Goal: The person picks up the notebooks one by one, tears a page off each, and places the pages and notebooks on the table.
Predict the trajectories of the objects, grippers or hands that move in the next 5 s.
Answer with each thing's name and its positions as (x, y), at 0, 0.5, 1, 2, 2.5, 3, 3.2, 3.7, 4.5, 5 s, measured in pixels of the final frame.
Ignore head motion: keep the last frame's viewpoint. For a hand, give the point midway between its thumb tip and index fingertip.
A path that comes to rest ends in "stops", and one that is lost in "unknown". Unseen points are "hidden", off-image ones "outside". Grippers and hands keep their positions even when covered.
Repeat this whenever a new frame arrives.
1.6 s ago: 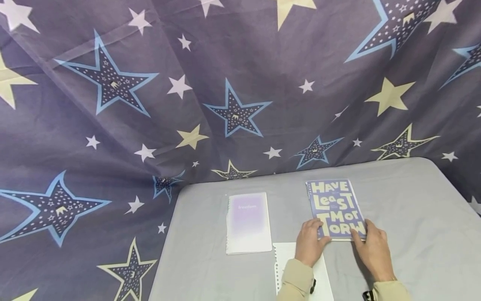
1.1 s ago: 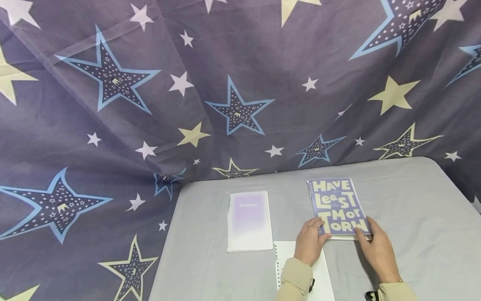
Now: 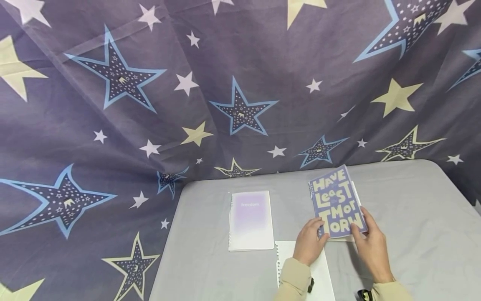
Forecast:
blue spiral notebook with large lettering: (338, 205) (333, 205) (331, 207) (322, 210) (320, 210) (318, 211) stops
white notebook page: hidden (338, 213) (338, 213) (338, 213) (338, 213) (338, 213) (338, 213) (338, 213) (338, 213) (328, 215)
left hand: (319, 226) (317, 224) (317, 221) (288, 214) (274, 219) (266, 224) (267, 224) (299, 229) (314, 239) (313, 240)
right hand: (349, 214) (333, 215) (319, 219) (301, 227) (300, 235) (300, 235) (303, 228) (320, 206) (327, 194) (327, 193)

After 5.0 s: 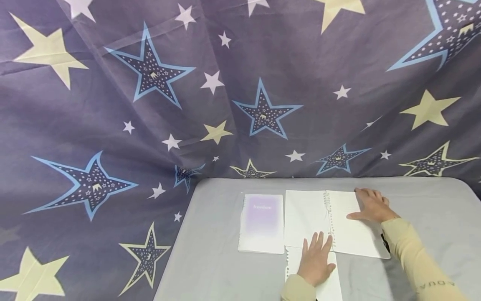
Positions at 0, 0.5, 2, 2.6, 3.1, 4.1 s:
white notebook page: (356, 224) (355, 223) (352, 223) (351, 218) (349, 220) (353, 234)
right hand: (344, 202) (344, 203) (344, 208) (335, 223) (332, 230) (338, 246)

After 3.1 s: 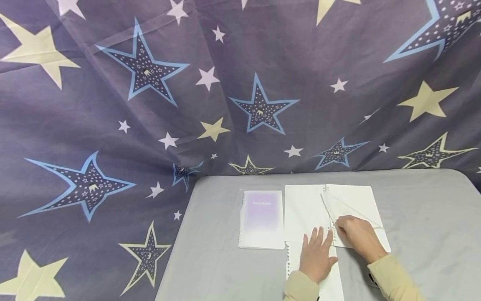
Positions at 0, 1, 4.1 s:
white notebook page: (348, 215) (350, 228) hidden
right hand: (332, 225) (337, 241) unknown

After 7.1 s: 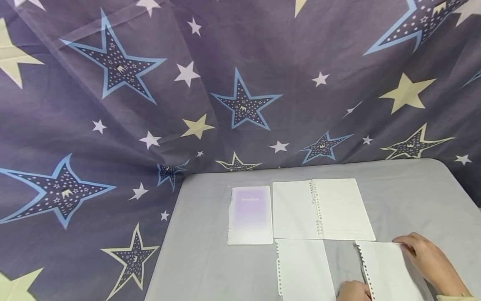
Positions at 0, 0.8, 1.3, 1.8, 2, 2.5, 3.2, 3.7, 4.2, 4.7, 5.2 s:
right hand: (390, 243) (375, 230) (333, 227) (311, 227) (307, 229) (306, 228) (305, 228) (306, 228) (303, 228) (283, 223) (284, 221)

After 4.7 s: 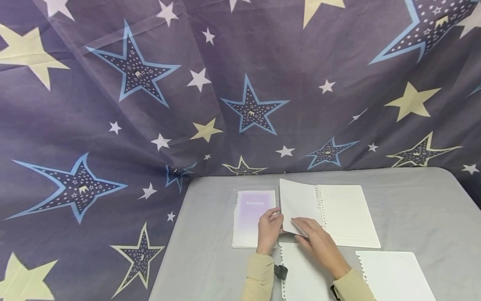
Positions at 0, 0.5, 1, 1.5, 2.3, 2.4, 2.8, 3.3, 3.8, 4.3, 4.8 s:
blue spiral notebook with large lettering: (326, 213) (329, 213) (330, 212) (335, 213) (340, 212) (340, 212) (339, 209) (341, 207) (346, 209) (348, 211) (347, 214)
left hand: (275, 210) (281, 207) (288, 206) (300, 208) (315, 218) (315, 219) (321, 224) (323, 229) (326, 231) (327, 234) (328, 236)
right hand: (288, 226) (289, 224) (295, 224) (305, 223) (323, 223) (326, 223) (337, 224) (349, 227) (362, 232) (366, 236) (367, 242)

